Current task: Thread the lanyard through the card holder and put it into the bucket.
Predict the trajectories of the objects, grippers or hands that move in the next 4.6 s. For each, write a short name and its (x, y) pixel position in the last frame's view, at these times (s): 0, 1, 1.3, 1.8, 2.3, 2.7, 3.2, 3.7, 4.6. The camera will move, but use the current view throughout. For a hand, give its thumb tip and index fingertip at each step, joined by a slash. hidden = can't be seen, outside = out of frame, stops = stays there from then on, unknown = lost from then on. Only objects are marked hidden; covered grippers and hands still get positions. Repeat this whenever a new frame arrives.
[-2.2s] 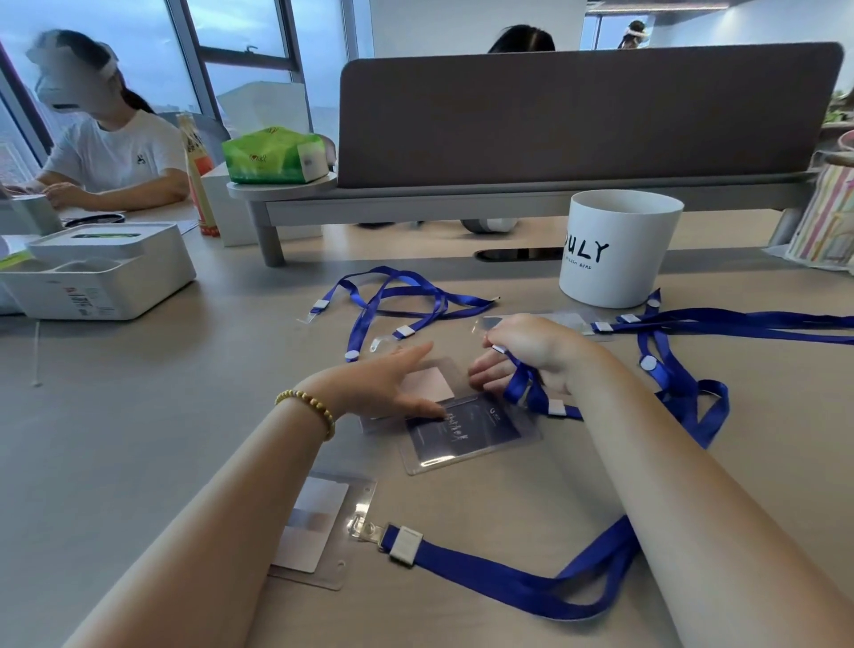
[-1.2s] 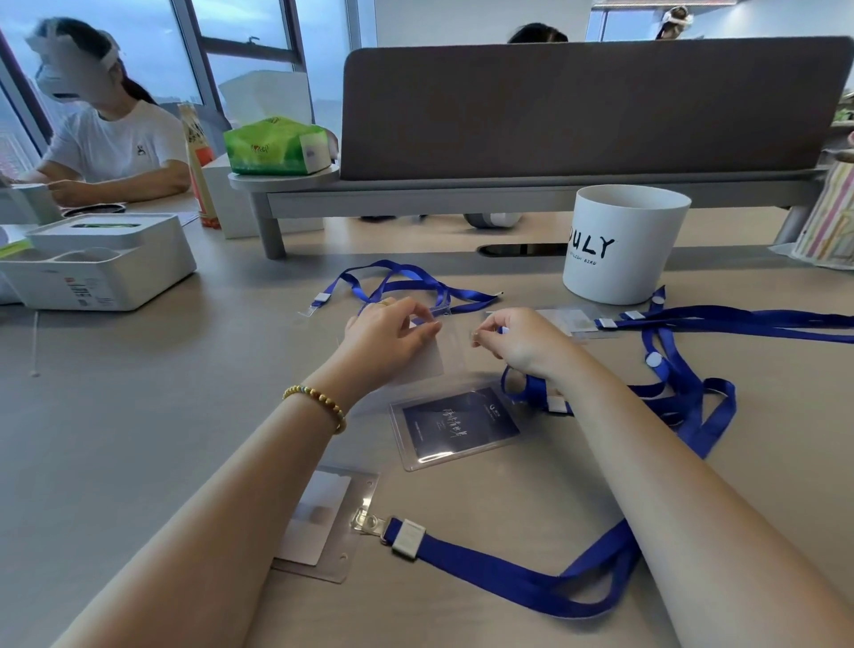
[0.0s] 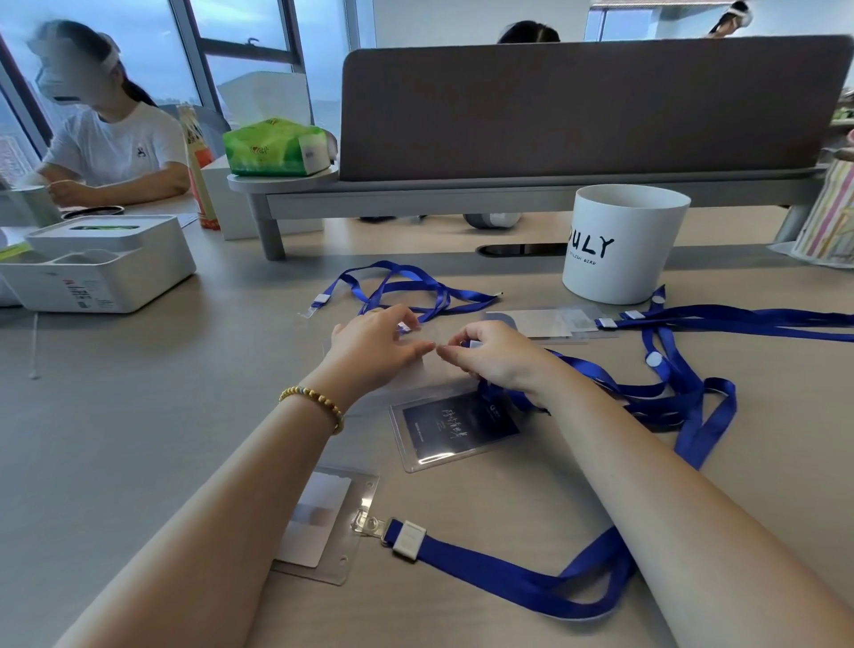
clear card holder with white card: (414, 373) (407, 423) (412, 423) (415, 419) (405, 342) (447, 245) (537, 281) (550, 325) (512, 326)
blue lanyard with white clasp: (587, 370) (596, 371) (594, 371) (593, 371) (541, 349) (675, 264) (800, 274) (761, 319) (775, 328)
left hand: (433, 338)/(417, 324) (436, 358)/(441, 364) (439, 358)/(443, 362) (444, 350)/(445, 356) (414, 286)/(415, 325) (446, 190)/(449, 241) (547, 227)/(544, 270) (563, 293)/(527, 315) (607, 323)/(576, 306)
right hand: (432, 343)/(439, 350) (440, 348)/(442, 355) (443, 350)/(439, 352) (448, 345)/(444, 349) (494, 305)/(493, 313) (655, 261)/(637, 279) outside outside (788, 326)/(809, 319)

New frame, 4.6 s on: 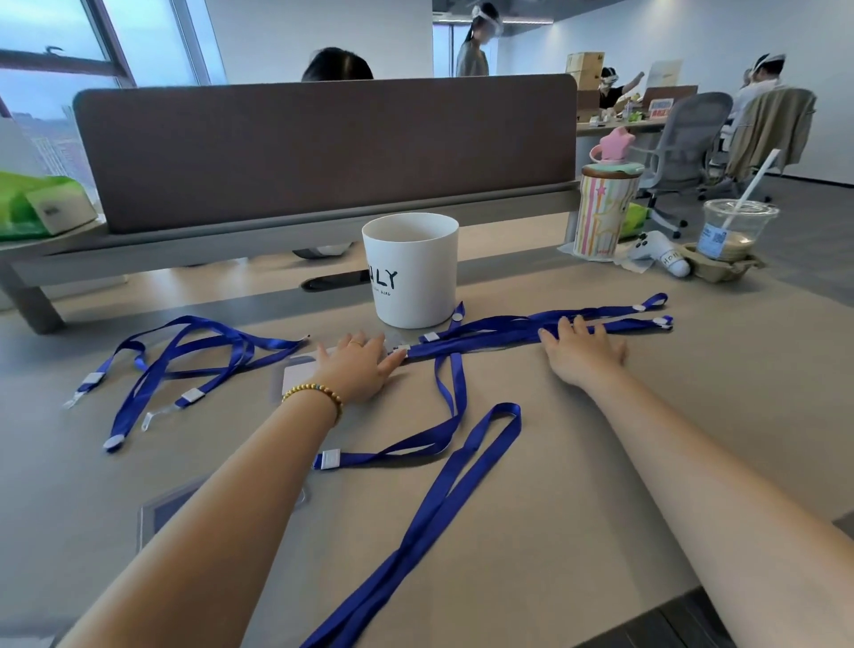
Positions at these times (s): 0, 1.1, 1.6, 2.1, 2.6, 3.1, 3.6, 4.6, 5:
clear card holder with white card: (304, 375) (211, 427) stops
blue lanyard with white clasp: (534, 334) (427, 399) stops
clear card holder with navy card: (173, 514) (226, 484) (212, 479) (192, 447) (189, 444) (197, 465) (214, 472) (137, 485) (129, 489)
blue lanyard with white clasp: (451, 421) (451, 421) (451, 421) (383, 435) (368, 460) (379, 466) (375, 469) (387, 439) (390, 436)
left hand: (401, 353)/(380, 337) (259, 505)/(270, 410) (254, 501)/(273, 424) (226, 453)/(259, 420) (228, 435)/(260, 410) (249, 466)/(265, 432) (240, 454)/(261, 432) (250, 440)/(262, 434) (246, 435)/(257, 431)
right hand: (545, 330)/(566, 318) (283, 422)/(297, 433) (274, 458)/(276, 454) (247, 441)/(242, 429) (253, 413)/(238, 443) (264, 447)/(258, 464) (255, 451)/(249, 463) (247, 441)/(245, 456) (253, 434)/(251, 445)

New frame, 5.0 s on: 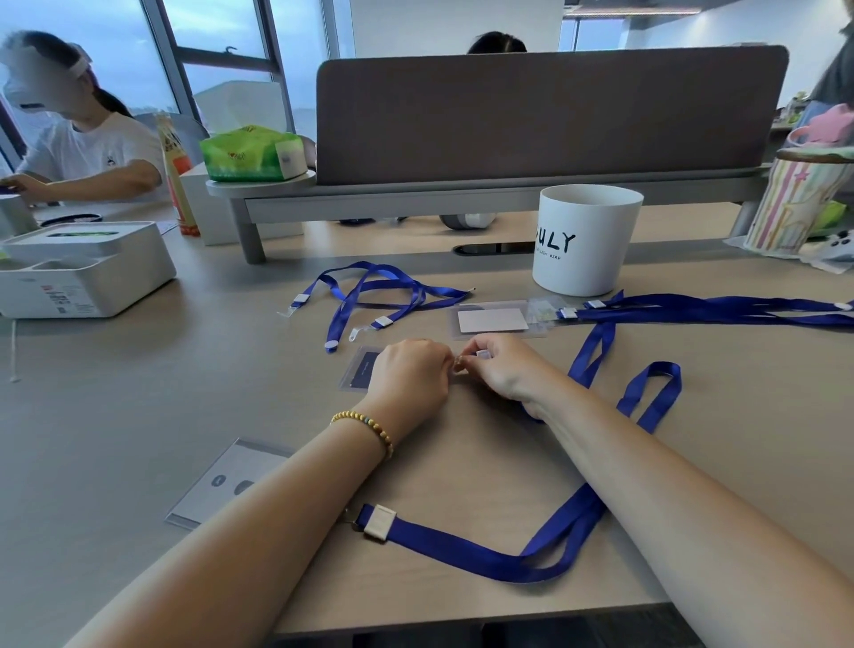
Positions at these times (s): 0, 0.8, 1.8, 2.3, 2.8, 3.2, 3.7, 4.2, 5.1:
clear card holder with navy card: (376, 370) (417, 353) (391, 380) stops
blue lanyard with white clasp: (571, 381) (556, 406) (552, 404) (472, 325) (495, 324) (548, 312) (569, 328) (526, 291) (598, 141)
left hand: (451, 352)/(453, 354) (463, 389)/(453, 312) (454, 318)/(453, 320) (320, 268)/(356, 265) (399, 291)/(409, 302) (545, 327)/(520, 296) (548, 332)/(542, 341) (539, 252)/(527, 278) (586, 142)/(598, 137)
right hand: (458, 352)/(450, 363) (465, 341)/(457, 359) (449, 337)/(454, 322) (540, 341)/(532, 339) (596, 309)/(592, 305) (573, 329)/(565, 317) (619, 330)/(586, 315) (565, 289)/(549, 291) (633, 158)/(625, 157)

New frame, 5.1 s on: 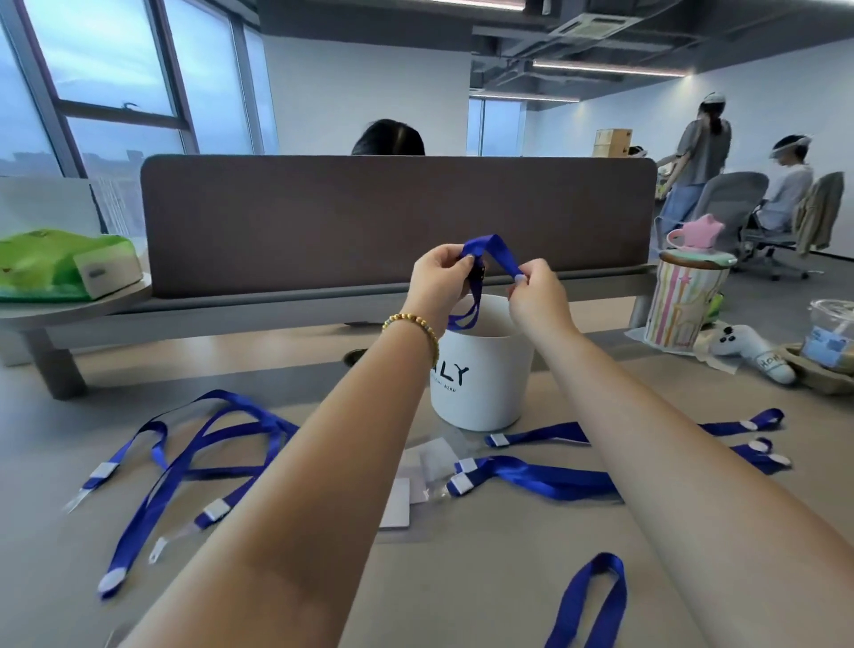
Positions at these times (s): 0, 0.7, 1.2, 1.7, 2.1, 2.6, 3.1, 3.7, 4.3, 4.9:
blue lanyard with black buckle: (198, 445) (198, 445) (198, 445) (200, 466) (208, 502) (294, 372) (457, 616) (510, 620) (467, 605) (505, 614)
left hand: (469, 263)/(481, 258) (443, 275)/(468, 272) (227, 482)/(243, 462) (182, 525)/(186, 532) (156, 543)/(160, 551) outside (259, 621)/(259, 631) (244, 571)/(242, 589) outside/(275, 537) (238, 544)/(239, 546)
right hand: (522, 279)/(515, 275) (534, 315)/(505, 307) (362, 482)/(332, 474) (291, 521)/(275, 503) (226, 523)/(238, 458) (381, 416)/(357, 444) (327, 513)/(303, 517) (252, 608)/(260, 626) (331, 534)/(317, 539) (314, 540)/(281, 562)

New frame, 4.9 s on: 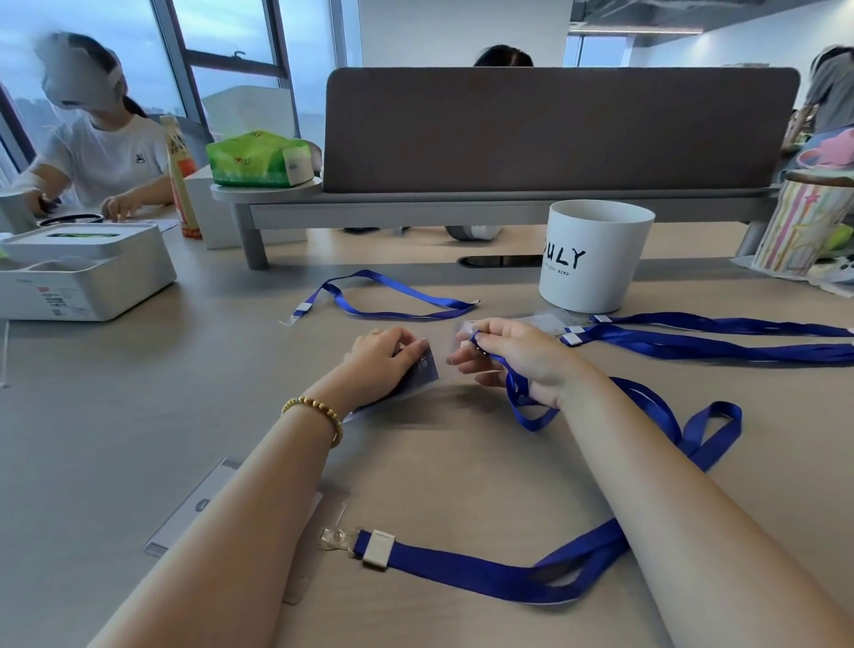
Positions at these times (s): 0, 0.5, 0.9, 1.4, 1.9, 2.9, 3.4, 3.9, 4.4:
clear card holder with navy card: (404, 375) (405, 374) (403, 372) (400, 382) (399, 387) (398, 418) (404, 430) (429, 436) (418, 437)
left hand: (422, 337)/(415, 347) (424, 328)/(421, 332) (421, 325)/(420, 327) (435, 350)/(429, 337) (444, 359)/(440, 337) (443, 364)/(443, 356) (440, 371)/(437, 375) (447, 368)/(453, 375) (444, 367)/(446, 378)
right hand: (477, 337)/(458, 343) (471, 333)/(470, 349) (460, 342)/(455, 364) (456, 352)/(445, 370) (455, 355)/(455, 357) (459, 326)/(457, 334) (447, 333)/(448, 343) (443, 356)/(447, 360) (448, 354)/(451, 367)

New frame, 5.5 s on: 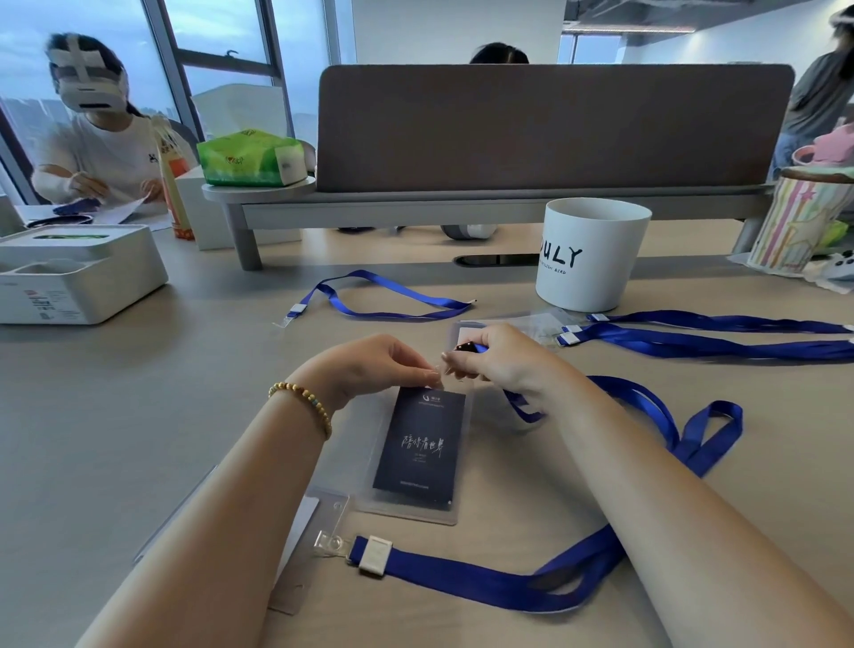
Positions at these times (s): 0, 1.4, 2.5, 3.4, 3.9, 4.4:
clear card holder with navy card: (420, 445) (415, 439) (437, 319) (518, 338) (478, 341) (478, 339)
blue lanyard with black buckle: (619, 387) (616, 385) (669, 330) (722, 327) (712, 341) (712, 346)
left hand: (439, 373)/(440, 386) (443, 368)/(446, 382) (463, 260)/(448, 292) (545, 315)/(520, 323) (577, 328)/(552, 334) (575, 330)/(552, 306)
right hand: (436, 353)/(442, 370) (442, 364)/(440, 365) (662, 318)/(656, 325) (816, 322)/(807, 308) (726, 315)/(745, 312) (718, 336)/(740, 321)

